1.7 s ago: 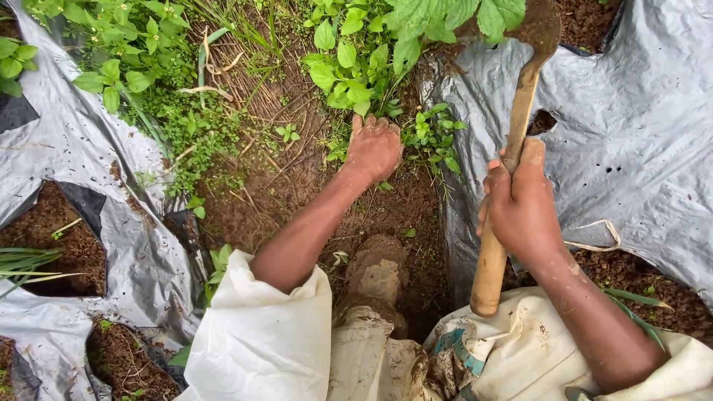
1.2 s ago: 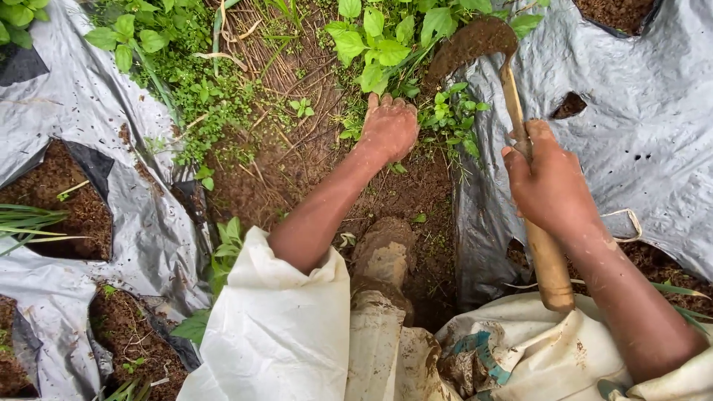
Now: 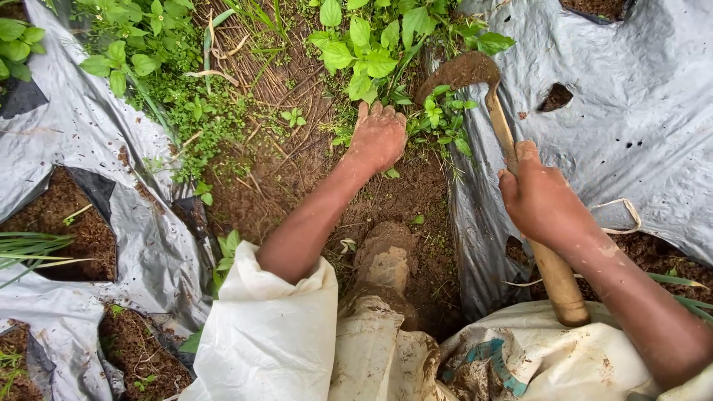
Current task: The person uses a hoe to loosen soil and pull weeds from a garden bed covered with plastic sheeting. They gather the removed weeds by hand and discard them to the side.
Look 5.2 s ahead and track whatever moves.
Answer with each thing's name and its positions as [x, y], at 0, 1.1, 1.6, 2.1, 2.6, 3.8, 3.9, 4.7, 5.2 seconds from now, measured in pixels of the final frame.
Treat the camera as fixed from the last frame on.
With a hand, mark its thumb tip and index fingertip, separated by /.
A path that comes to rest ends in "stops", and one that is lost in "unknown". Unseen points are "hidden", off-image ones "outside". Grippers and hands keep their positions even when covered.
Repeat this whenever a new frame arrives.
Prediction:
curved hand hoe with wooden handle: [510, 154] [523, 133] [540, 138] [548, 132] [554, 133] [556, 139] [559, 138] [515, 170] [517, 173]
bunch of leafy green weeds: [439, 119] [439, 119] [439, 119] [439, 119] [418, 124] [404, 127] [407, 126] [385, 134] [383, 139]
left hand: [394, 137]/[399, 119] [399, 146]/[396, 126] [392, 148]/[389, 129] [438, 162]/[438, 108] [452, 141]/[453, 123] [453, 128]/[433, 109] [452, 130]/[431, 104] [408, 150]/[409, 135] [415, 149]/[399, 165]
right hand: [507, 169]/[523, 180] [509, 168]/[528, 145] [528, 165]/[537, 169] [534, 156]/[541, 161] [537, 154]/[547, 161] [540, 163]/[549, 165] [543, 164]/[552, 166] [511, 191]/[517, 186] [510, 197]/[513, 193]

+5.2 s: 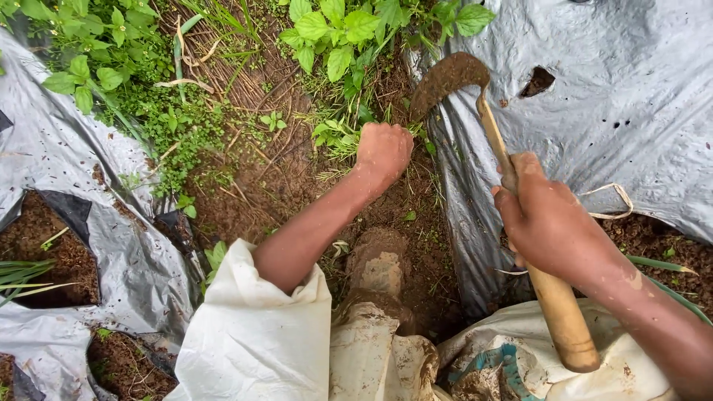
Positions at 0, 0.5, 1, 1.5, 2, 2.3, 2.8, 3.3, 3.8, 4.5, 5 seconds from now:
curved hand hoe with wooden handle: [504, 162] [518, 144] [546, 131] [513, 147] [513, 169] [515, 156] [483, 204] [493, 178] [503, 159] [508, 164] [495, 153]
bunch of leafy green weeds: [368, 134] [365, 133] [362, 138] [356, 143] [348, 154] [349, 153] [348, 165] [287, 206] [178, 269] [208, 241] [208, 241]
left hand: [402, 141]/[386, 159] [400, 141]/[387, 157] [410, 145]/[392, 165] [405, 155]/[384, 172] [388, 164]/[374, 171] [395, 165]/[372, 177] [392, 185]/[371, 196] [322, 211]/[307, 208] [220, 264]/[208, 254] [198, 272]/[210, 239] [394, 190]/[374, 156]
right hand: [498, 188]/[501, 183] [503, 176]/[514, 167] [512, 167]/[523, 152] [497, 194]/[514, 202] [508, 202]/[521, 182] [495, 192]/[507, 173] [482, 229]/[497, 197] [487, 212]/[490, 195] [505, 195]/[502, 175] [500, 199]/[500, 173] [492, 180]/[486, 166]

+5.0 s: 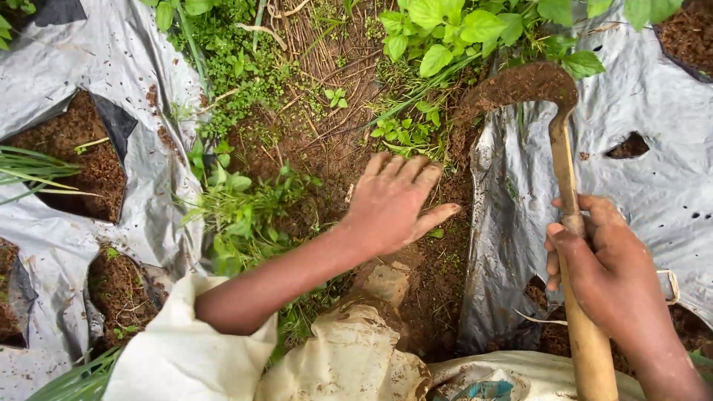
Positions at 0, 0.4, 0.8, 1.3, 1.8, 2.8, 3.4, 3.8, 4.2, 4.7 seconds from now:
curved hand hoe with wooden handle: [569, 203] [565, 195] [568, 193] [585, 184] [611, 192] [588, 198] [574, 200] [585, 202] [606, 195] [607, 197]
small clump of weeds and grass: [407, 143] [413, 135] [408, 143] [410, 140] [388, 130] [255, 192] [239, 210] [235, 219] [234, 210] [234, 210]
left hand: [450, 206]/[436, 166] [451, 163]/[435, 126] [439, 158]/[433, 151] [430, 158]/[425, 164] [398, 152]/[397, 152] [297, 204]/[287, 184] [283, 210]/[279, 205] [287, 233]/[284, 220] [428, 168]/[416, 144] [456, 125]/[453, 104]
right hand: [557, 228]/[552, 212] [554, 219]/[550, 198] [553, 214]/[557, 190] [559, 209]/[560, 196] [589, 217]/[589, 199] [569, 217]/[568, 200] [558, 221]/[559, 200] [566, 226]/[566, 206] [584, 220]/[585, 197] [587, 223]/[585, 199]

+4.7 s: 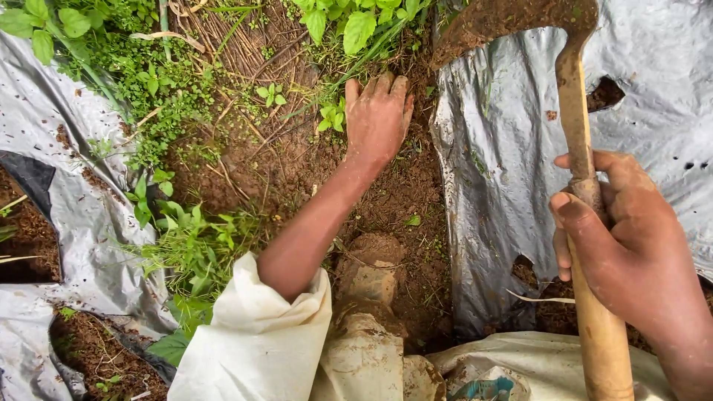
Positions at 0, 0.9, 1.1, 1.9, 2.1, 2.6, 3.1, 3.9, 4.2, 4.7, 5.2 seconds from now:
curved hand hoe with wooden handle: [582, 165] [539, 172] [516, 171] [515, 156] [512, 148] [519, 146] [512, 158] [509, 175] [497, 150] [466, 138] [478, 129]
small tuft of broadleaf weeds: [332, 117] [332, 117] [332, 117] [332, 117] [332, 117] [351, 95] [350, 102] [336, 115] hidden hidden hidden
left hand: [412, 100]/[405, 76] [326, 187]/[328, 166] [300, 211]/[298, 195] [342, 200]/[328, 180] [394, 153]/[389, 114] [377, 121]/[380, 90] [355, 114]/[367, 118] [345, 138]/[362, 123] [313, 134]/[330, 117] [331, 124]/[325, 100] [325, 147]/[331, 161]
right hand: [562, 199]/[557, 169] [526, 202]/[518, 181] [507, 200]/[499, 182] [502, 181]/[497, 164] [505, 176]/[494, 159] [508, 166]/[508, 159] [505, 175]/[500, 176] [505, 195]/[506, 212] [487, 174]/[491, 154] [455, 153]/[457, 142] [467, 153]/[470, 142]

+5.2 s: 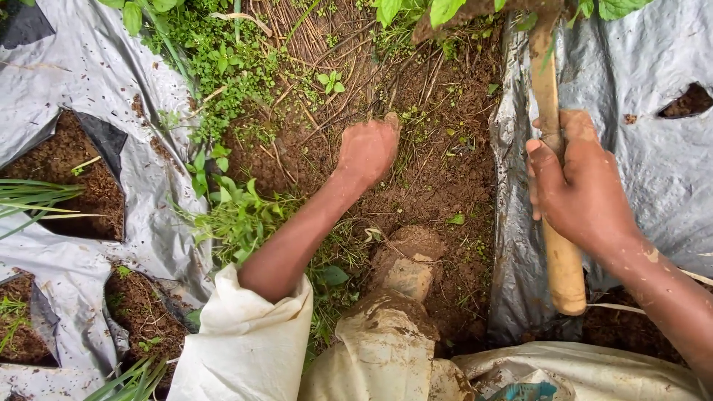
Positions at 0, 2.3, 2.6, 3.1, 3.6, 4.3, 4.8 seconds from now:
curved hand hoe with wooden handle: [548, 125] [522, 177] [515, 191] [406, 193] [386, 209] [680, 191] [634, 251]
left hand: [374, 137]/[377, 152] [382, 161]/[383, 151] [366, 163]/[370, 150] [289, 194]/[269, 177] [305, 221]/[299, 214] [385, 149]/[379, 116] [391, 139]/[393, 122]
right hand: [533, 147]/[536, 138] [512, 187]/[530, 196] [505, 209]/[522, 202] [399, 216]/[417, 175] [393, 220]/[409, 177] [649, 245]/[662, 219] [617, 289]/[616, 260]

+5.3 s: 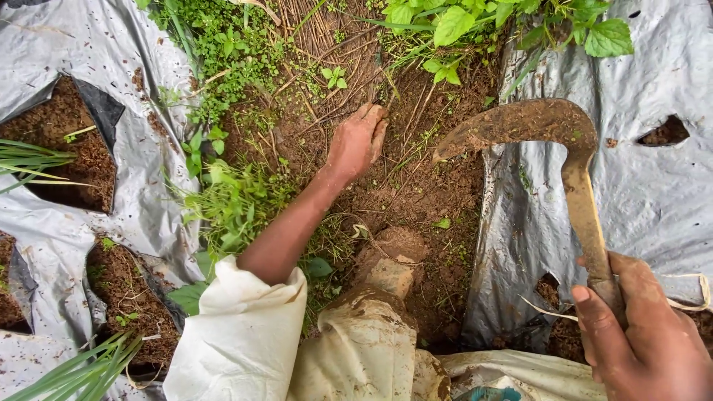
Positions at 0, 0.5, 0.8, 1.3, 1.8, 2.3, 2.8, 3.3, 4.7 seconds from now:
curved hand hoe with wooden handle: [597, 262] [595, 262] [597, 264] [598, 262] [602, 260] [592, 254] hidden hidden outside
left hand: [381, 124]/[384, 114] [350, 128]/[351, 118] [382, 139]/[376, 115] [379, 129]/[375, 113] [317, 154]/[318, 138] [285, 210]/[283, 189] [285, 219]/[284, 211] [289, 237]/[286, 211] outside

